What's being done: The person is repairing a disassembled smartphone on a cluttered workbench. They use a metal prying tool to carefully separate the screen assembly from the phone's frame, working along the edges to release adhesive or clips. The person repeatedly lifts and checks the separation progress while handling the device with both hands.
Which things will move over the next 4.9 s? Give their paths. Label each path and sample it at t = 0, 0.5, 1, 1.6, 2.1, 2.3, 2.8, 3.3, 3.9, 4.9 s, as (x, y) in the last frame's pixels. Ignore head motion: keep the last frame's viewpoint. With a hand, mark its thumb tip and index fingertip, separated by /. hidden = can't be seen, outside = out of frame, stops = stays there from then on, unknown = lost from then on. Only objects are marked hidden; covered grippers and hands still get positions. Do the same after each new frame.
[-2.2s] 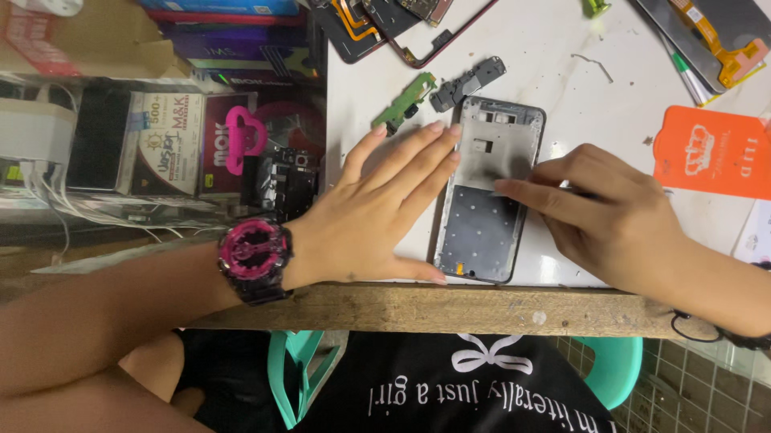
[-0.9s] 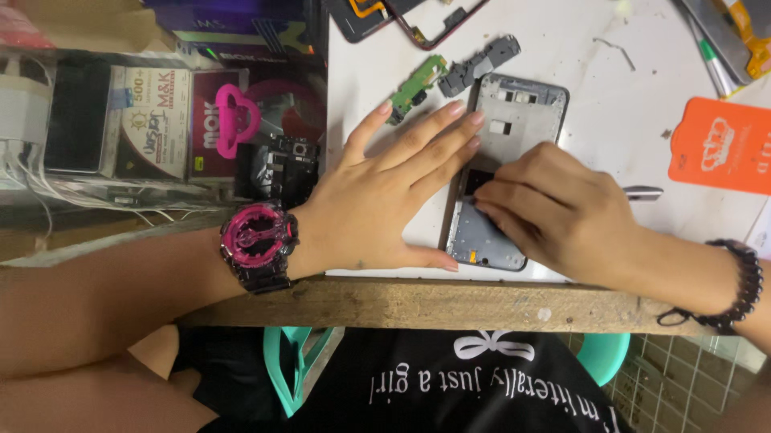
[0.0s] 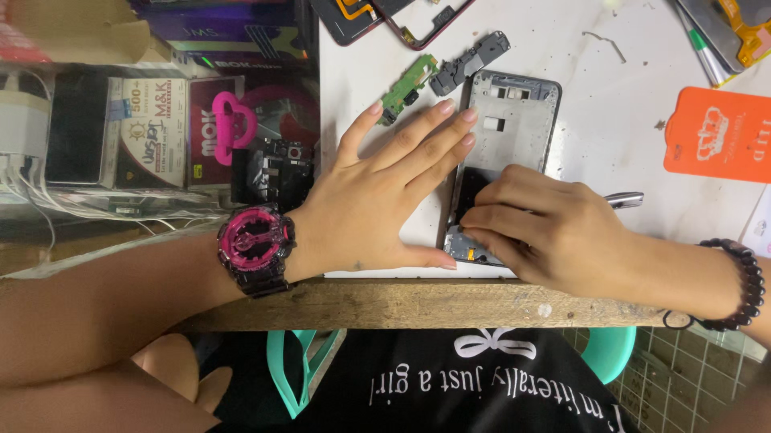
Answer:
metal prying tool: (612, 201) (616, 200) (619, 206) (615, 207) (555, 210) stops

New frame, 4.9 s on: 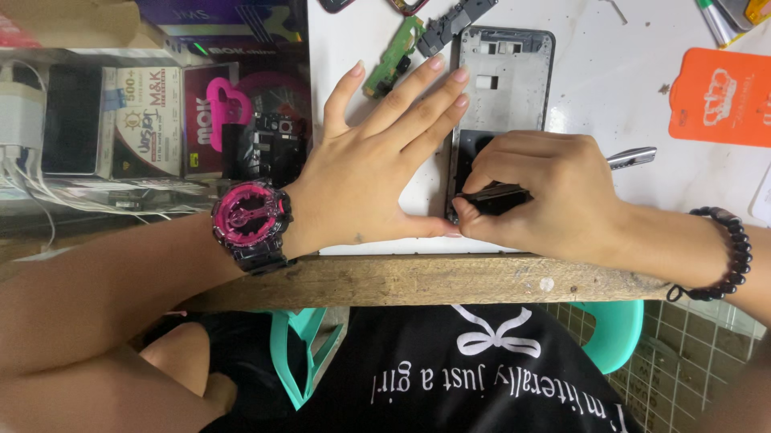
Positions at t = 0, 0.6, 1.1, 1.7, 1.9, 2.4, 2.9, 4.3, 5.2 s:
metal prying tool: (554, 178) (552, 178) (552, 185) (551, 184) (545, 188) (549, 183) (547, 184) (546, 187) (546, 191)
right hand: (462, 204)/(478, 191) (469, 197)/(474, 182) (473, 200)/(468, 186) (471, 202)/(467, 190) (469, 205)/(466, 195) (471, 201)/(466, 193) (469, 215)/(463, 210) (468, 215)/(467, 208) (457, 220)/(466, 206)

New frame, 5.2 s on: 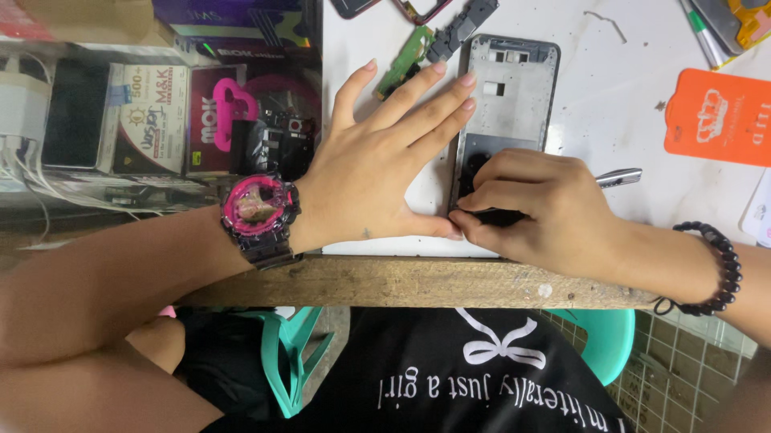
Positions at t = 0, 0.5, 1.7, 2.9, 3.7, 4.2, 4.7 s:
smartphone frame: (504, 135) (502, 135) (503, 134) (546, 155) (503, 148) (508, 151) (500, 161)
metal prying tool: (548, 194) (549, 193) (611, 128) hidden (619, 141) (597, 157) (604, 168)
left hand: (450, 233)/(468, 100) (447, 233)/(468, 98) (454, 235)/(466, 104) (469, 271)/(495, 125) (477, 258)/(493, 145) (476, 258)/(494, 116) (470, 280)/(496, 135)
right hand: (460, 220)/(469, 206) (459, 223)/(472, 208) (536, 123)/(574, 72) (548, 135)/(550, 105) (533, 156)/(540, 142) (554, 170)/(529, 146) (541, 175)/(529, 154)

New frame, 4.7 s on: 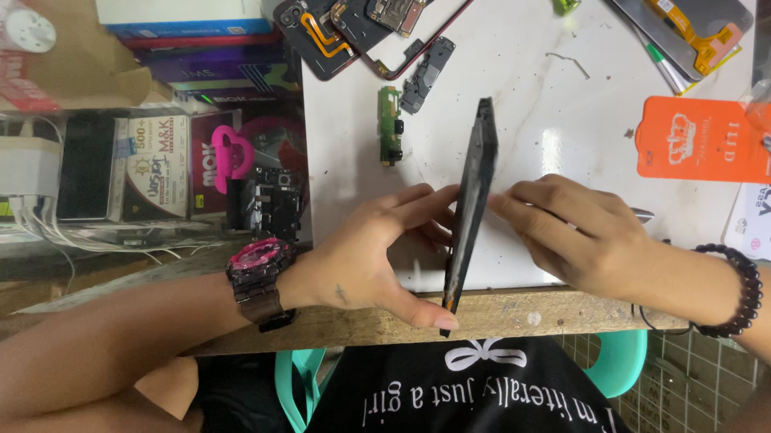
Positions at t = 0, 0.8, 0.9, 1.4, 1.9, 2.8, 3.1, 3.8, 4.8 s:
smartphone frame: (471, 213) (469, 237) (467, 241) (439, 282) (436, 277) (450, 281) (448, 280) (444, 269) (431, 249)
metal prying tool: (572, 212) (586, 222) (586, 222) (558, 206) (555, 208) (555, 206) (555, 206) (554, 214) (554, 222)
left hand: (447, 329)/(468, 185) (436, 346)/(469, 221) (435, 344)/(468, 218) (441, 307)/(466, 197) (443, 299)/(463, 191) (453, 297)/(470, 180) (452, 297)/(471, 184) (451, 290)/(468, 191) (448, 276)/(461, 206)
right hand: (517, 218)/(500, 202) (504, 241)/(503, 232) (506, 241)/(499, 232) (495, 223)/(484, 203) (500, 222)/(481, 200) (499, 213)/(484, 188) (501, 214)/(486, 191) (494, 227)/(482, 207) (493, 233)/(483, 217)

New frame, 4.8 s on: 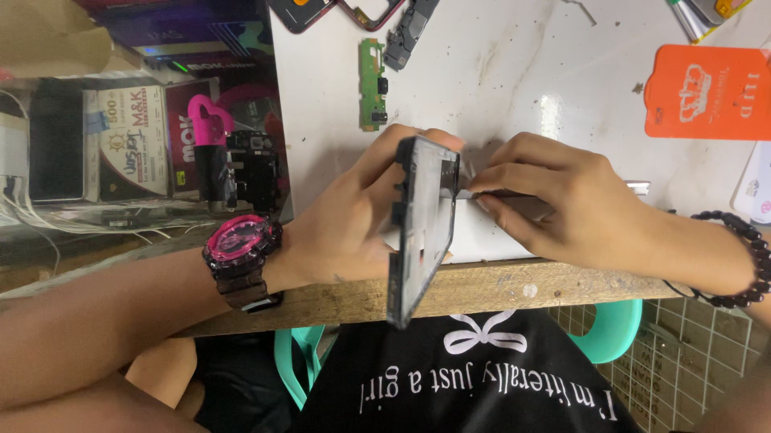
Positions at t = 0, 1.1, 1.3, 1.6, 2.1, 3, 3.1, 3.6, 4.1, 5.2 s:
smartphone frame: (423, 226) (419, 268) (430, 272) (431, 272) (435, 272) (426, 278) (423, 279) (425, 282) (424, 278) (428, 273)
metal prying tool: (554, 191) (569, 189) (571, 190) (568, 192) (560, 193) (546, 205) (549, 193) (546, 183) (542, 185) (538, 165)
left hand: (442, 254)/(453, 177) (442, 247)/(461, 180) (440, 251)/(464, 194) (445, 257)/(466, 183) (445, 254)/(464, 175) (437, 226)/(452, 236) (436, 225)/(451, 234) (437, 227)/(444, 241) (436, 230)/(433, 247) (434, 213)/(441, 223)
right hand: (489, 206)/(477, 189) (486, 196)/(490, 194) (485, 200)/(491, 195) (486, 197)/(486, 190) (478, 201)/(474, 190) (474, 220)/(466, 200) (482, 203)/(472, 185) (470, 197)/(461, 174) (471, 198)/(458, 175) (453, 192)/(461, 171)

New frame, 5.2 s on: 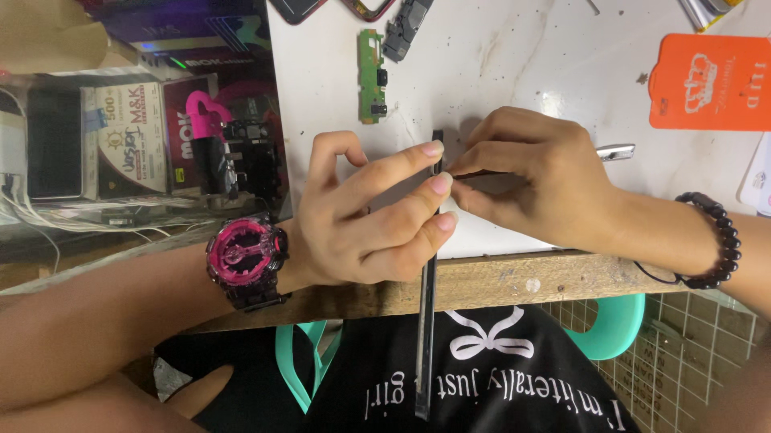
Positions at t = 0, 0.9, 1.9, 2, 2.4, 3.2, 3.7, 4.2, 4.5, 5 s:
smartphone frame: (429, 274) (430, 274) (430, 270) (428, 271) (426, 272) (424, 270) (421, 269) (429, 279) (427, 276) (413, 270)
metal prying tool: (540, 164) (543, 156) (541, 157) (544, 148) (582, 117) (591, 126) (610, 132) (623, 117) (634, 132) (575, 149)
left hand: (434, 213)/(442, 223) (441, 213)/(439, 224) (437, 207)/(443, 207) (440, 206)/(440, 204) (439, 210)/(442, 207) (440, 209)/(441, 206) (440, 203)/(442, 208) (441, 210)/(462, 204) (440, 229)/(455, 190) (431, 229)/(440, 190)
right hand: (453, 191)/(461, 170) (453, 190)/(472, 168) (453, 188)/(467, 175) (452, 189)/(469, 181) (445, 181)/(468, 182) (448, 186)/(482, 189) (460, 183)/(498, 190) (478, 175)/(494, 172) (499, 175)/(506, 170) (511, 177)/(484, 167)

